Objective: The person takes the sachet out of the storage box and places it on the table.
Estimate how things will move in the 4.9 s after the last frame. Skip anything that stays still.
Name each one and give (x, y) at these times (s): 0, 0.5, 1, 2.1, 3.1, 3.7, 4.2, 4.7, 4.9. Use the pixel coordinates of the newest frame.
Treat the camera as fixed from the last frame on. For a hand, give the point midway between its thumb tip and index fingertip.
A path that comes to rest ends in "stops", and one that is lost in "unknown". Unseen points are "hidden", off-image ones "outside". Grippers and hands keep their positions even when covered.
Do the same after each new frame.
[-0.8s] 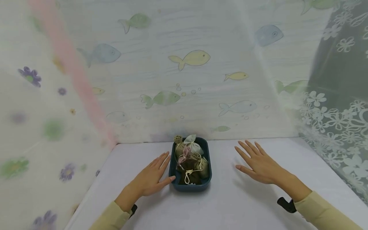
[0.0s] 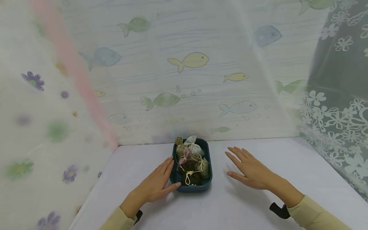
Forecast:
dark brown sachet: (191, 176) (191, 176) (191, 176) (189, 174) (189, 175) (190, 172) (196, 166) (207, 158) (211, 156)
right hand: (225, 162) (214, 163) (205, 165) (189, 173) (188, 174) (192, 170) (198, 165) (209, 157) (212, 154)

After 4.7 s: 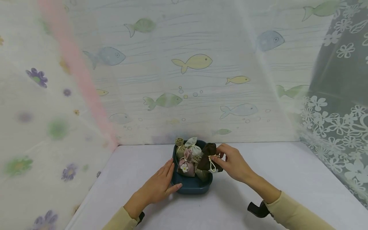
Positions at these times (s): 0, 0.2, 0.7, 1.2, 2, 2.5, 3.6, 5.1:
dark brown sachet: (208, 160) (212, 158) (226, 151) (240, 145) (245, 145) (245, 148) (248, 147) (248, 147)
right hand: (210, 158) (214, 156) (228, 149) (242, 142) (247, 141) (248, 144) (250, 149) (213, 159)

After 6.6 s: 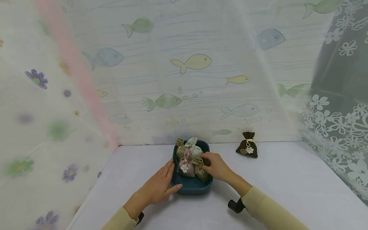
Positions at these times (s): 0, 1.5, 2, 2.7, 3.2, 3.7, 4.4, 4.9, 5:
olive green sachet: (201, 170) (214, 154) (224, 149) stops
right hand: (197, 163) (211, 146) (223, 141) (226, 141) (228, 141) (231, 146) (221, 159) (208, 164) (204, 165)

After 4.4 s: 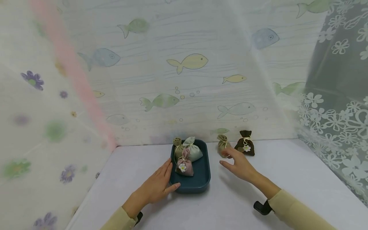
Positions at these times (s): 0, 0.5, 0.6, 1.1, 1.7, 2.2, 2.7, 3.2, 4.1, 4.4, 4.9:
pink sachet: (185, 165) (185, 165) (185, 165) (185, 165) (184, 164) (183, 165) (183, 165) (182, 164) (206, 160) (215, 159) (225, 156)
right hand: (218, 157) (206, 163) (202, 164) (190, 161) (183, 160) (182, 162) (182, 162) (182, 162) (205, 155) (215, 154) (227, 152)

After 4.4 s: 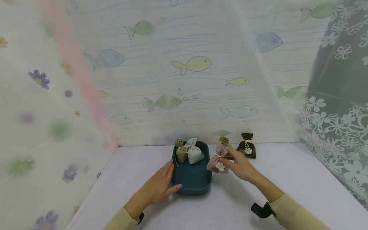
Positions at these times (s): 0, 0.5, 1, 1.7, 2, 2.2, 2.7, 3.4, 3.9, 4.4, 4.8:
pink sachet: (219, 160) (229, 157) (232, 157) (233, 159) (234, 154) stops
right hand: (217, 155) (229, 154) (232, 154) (231, 156) (234, 154) (237, 155) (234, 156) (206, 147) (197, 138) (195, 143) (192, 144)

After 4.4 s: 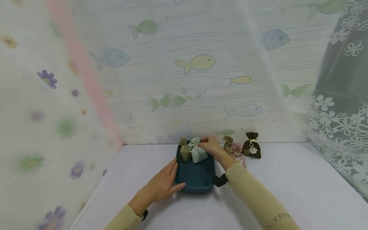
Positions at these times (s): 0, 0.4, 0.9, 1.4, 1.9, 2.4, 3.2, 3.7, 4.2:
pale blue-white sachet: (198, 151) (198, 151) (198, 152) (195, 154) (195, 151) (199, 155) (231, 165) (252, 168) (258, 162)
right hand: (199, 142) (196, 144) (194, 148) (193, 148) (194, 147) (197, 149) (229, 160) (251, 162) (259, 157)

